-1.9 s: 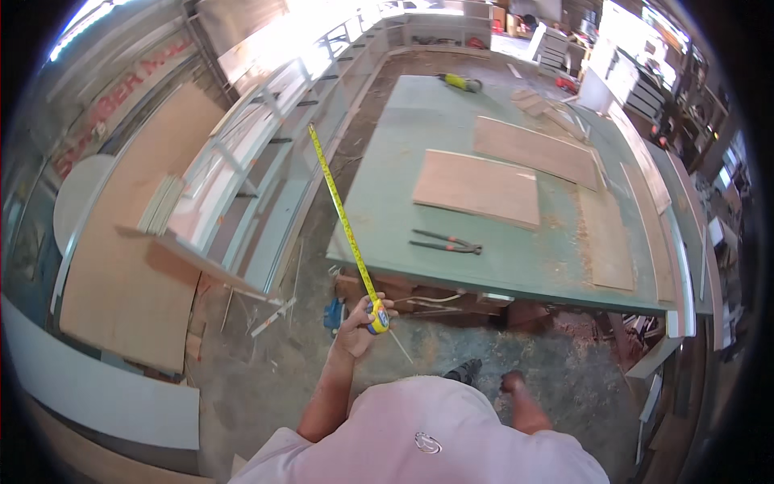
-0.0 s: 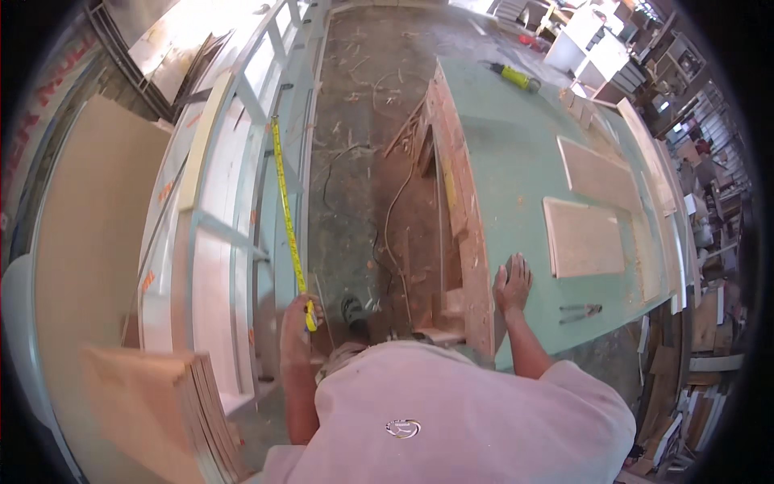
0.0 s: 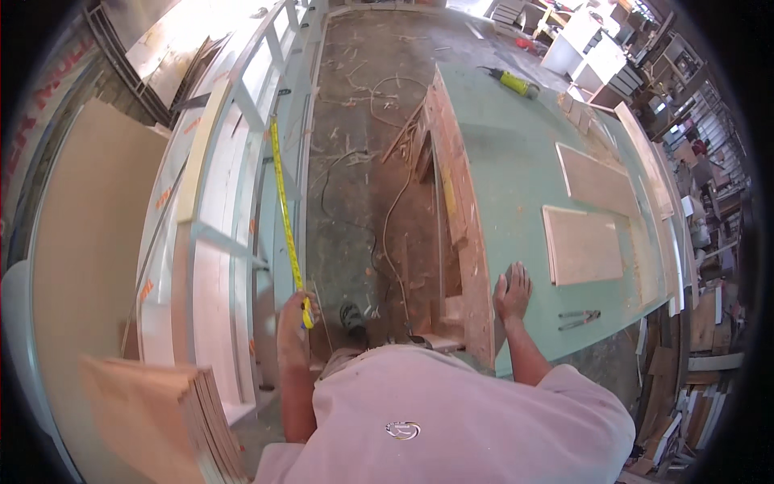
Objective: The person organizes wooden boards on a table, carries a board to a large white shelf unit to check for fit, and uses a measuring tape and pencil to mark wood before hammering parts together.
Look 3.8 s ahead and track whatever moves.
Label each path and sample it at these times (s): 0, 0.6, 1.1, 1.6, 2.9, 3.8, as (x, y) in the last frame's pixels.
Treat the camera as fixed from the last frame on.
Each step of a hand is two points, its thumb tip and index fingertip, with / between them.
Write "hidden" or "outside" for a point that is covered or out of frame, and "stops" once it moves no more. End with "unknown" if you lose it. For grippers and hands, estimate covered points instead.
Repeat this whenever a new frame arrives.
yellow tape measure: (307, 315) (298, 193) (307, 141) (317, 77) (347, 15) outside
left hand: (300, 289)/(311, 296) (299, 172)/(306, 181) (306, 129)/(314, 135) (318, 70)/(322, 74) (346, 13)/(347, 16) outside
right hand: (505, 277)/(517, 263) (529, 279)/(538, 280) (409, 61)/(411, 61) (412, 119)/(418, 125) (415, 41)/(417, 42) (401, 16)/(403, 16)

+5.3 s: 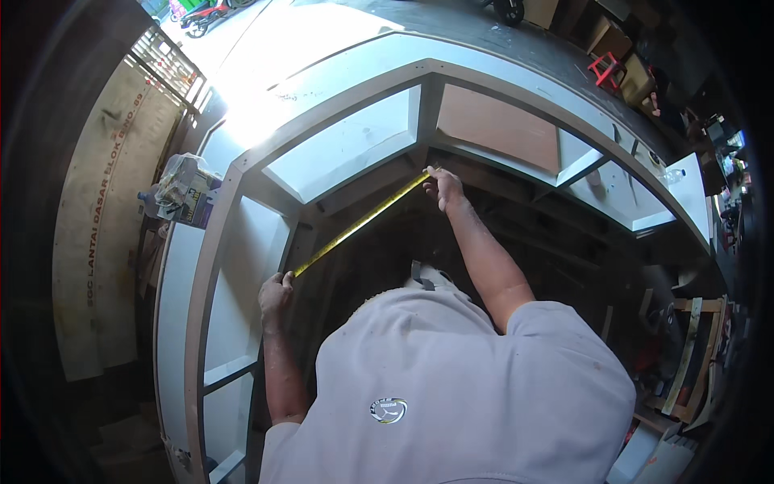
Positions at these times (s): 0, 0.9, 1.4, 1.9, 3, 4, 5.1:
yellow tape measure: (288, 278) (286, 233) (290, 231) (298, 226) (300, 219) (302, 215) (305, 212)
pencil: hidden (253, 237) (257, 233) (262, 236) (271, 253) stops
left hand: (291, 275)/(286, 283) (282, 234)/(280, 238) (285, 233)/(283, 234) (293, 233)/(289, 237) (302, 226)/(300, 232) stops
right hand: (430, 167)/(427, 169) (412, 140)/(412, 144) stops

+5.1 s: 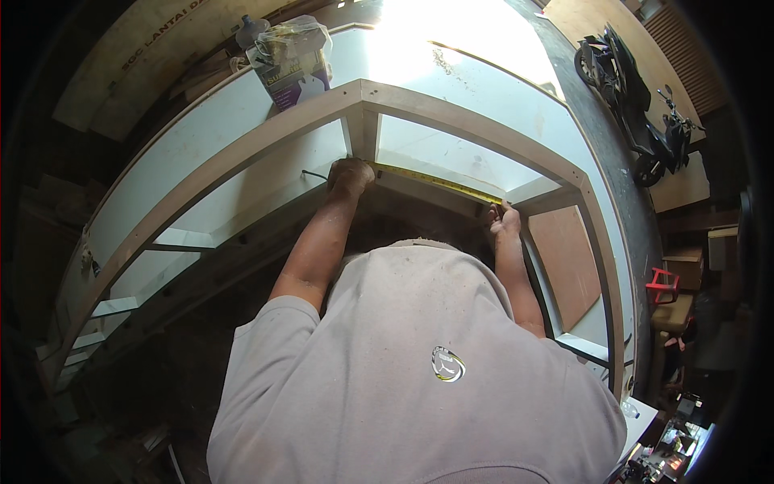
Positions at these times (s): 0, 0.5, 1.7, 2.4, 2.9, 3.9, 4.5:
yellow tape measure: (369, 167) (372, 167) (277, 390) (303, 416) (246, 407) (172, 428) (138, 405)
left hand: (362, 179)/(355, 176) (364, 181)/(357, 176) (282, 391)/(279, 385) (297, 411)/(302, 410) (251, 409)/(256, 407) (166, 425)/(172, 425) (152, 418)/(155, 416)
right hand: (505, 199)/(501, 200) (506, 200)/(502, 201) (359, 272)/(364, 271) (265, 286)/(265, 279) (177, 332)/(174, 329) (144, 347)/(145, 344) (103, 376)/(104, 375)

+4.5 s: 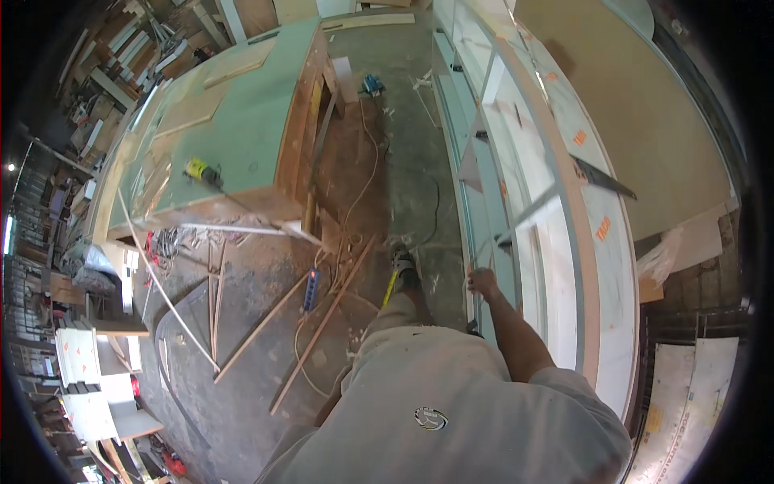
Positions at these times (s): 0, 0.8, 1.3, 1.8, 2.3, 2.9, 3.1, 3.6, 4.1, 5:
yellow tape measure: (386, 302) (353, 160) (385, 101) (367, 56) (352, 12) (296, 0) (273, 12) (249, 48) (248, 38) (248, 38)
left hand: (359, 364)/(361, 369) (357, 157)/(355, 165) (372, 135)/(372, 143) (366, 60)/(365, 66) (351, 13)/(354, 18) (288, 5)/(289, 12) (267, 17)/(269, 26) (246, 56)/(254, 60) (243, 50)/(246, 47) (182, 77)/(186, 80)
right hand: (472, 274)/(472, 279) (471, 180)/(471, 184) (419, 54)/(418, 58) (417, 26)/(414, 32) (419, 35)/(421, 37) (354, 13)/(354, 15) (353, 18)/(352, 18) (310, 26)/(309, 27) (257, 37)/(256, 38) (177, 74)/(179, 77)

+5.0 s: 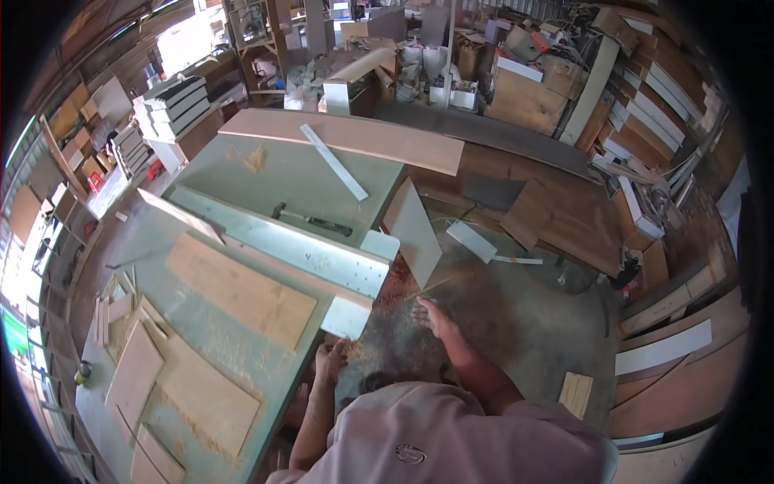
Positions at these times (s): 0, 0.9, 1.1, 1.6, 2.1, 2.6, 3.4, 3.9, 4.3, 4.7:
long wooden channel jig with end plate: (284, 246) (274, 244) (274, 243) (248, 256) (221, 271) (218, 283) (220, 279) (234, 270) stops
hammer with green and black handle: (312, 219) (312, 219) (312, 219) (312, 219) (307, 220) (270, 219) (258, 270) (221, 210) (203, 222) (201, 224)
left hand: (341, 340)/(339, 345) (337, 333)/(344, 344) (360, 338)/(345, 347) (360, 310)/(341, 316) (321, 350)/(304, 359) (289, 382)/(288, 389) (290, 371)/(288, 379) (373, 424)/(366, 430) (397, 430)/(392, 438) (395, 424)/(391, 434)
right hand: (419, 298)/(417, 300) (386, 247)/(381, 243) (381, 255)/(381, 250) (351, 321)/(344, 317) (319, 231)/(317, 218) (286, 227)/(280, 229) (271, 256)/(258, 260) (227, 209)/(222, 208) (210, 224)/(206, 225) (206, 222)/(201, 223)

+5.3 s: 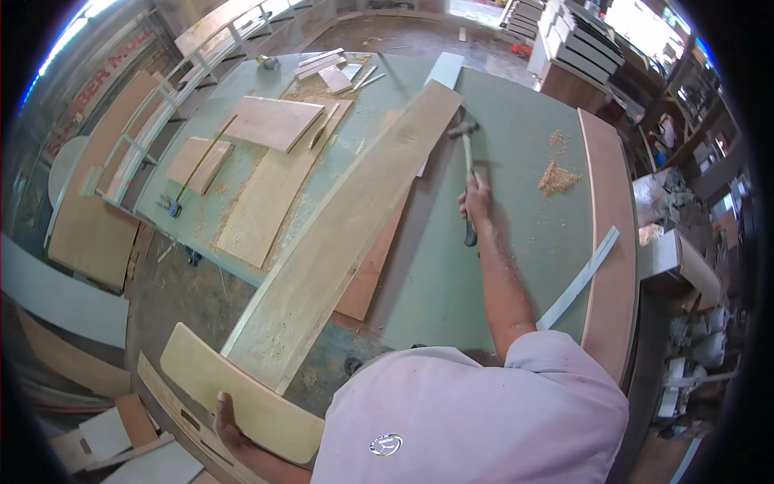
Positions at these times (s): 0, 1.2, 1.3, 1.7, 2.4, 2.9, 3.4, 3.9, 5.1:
yellow tape measure: (174, 209) (174, 209) (174, 209) (174, 209) (174, 209) (174, 209) (182, 202) (179, 211) (222, 194)
long wooden channel jig with end plate: (345, 230) (445, 278) (452, 285) (462, 267) (464, 250) (483, 247) (470, 232) (446, 209) (446, 209)
hammer with green and black handle: (469, 175) (538, 258) (538, 258) (538, 258) (538, 258) (538, 258) (538, 258) (538, 258) hidden
white laminated board: (445, 71) (445, 71) (445, 71) (445, 71) (445, 71) (445, 71) (445, 71) (445, 71) (512, 157)
left hand: (228, 402)/(227, 394) (310, 471)/(343, 452) (198, 474)/(256, 469) (101, 448)/(100, 461) (86, 410)/(105, 444) (179, 226)/(194, 205) (193, 197)/(181, 192) (184, 206)/(176, 208) (227, 184)/(225, 196)
right hand: (469, 177)/(465, 176) (435, 407)/(430, 393) (435, 413)/(433, 399) (455, 397)/(457, 381) (462, 397)/(461, 378) (472, 415)/(476, 397) (425, 384)/(433, 398) (394, 215)/(416, 221) (519, 251)/(519, 262)

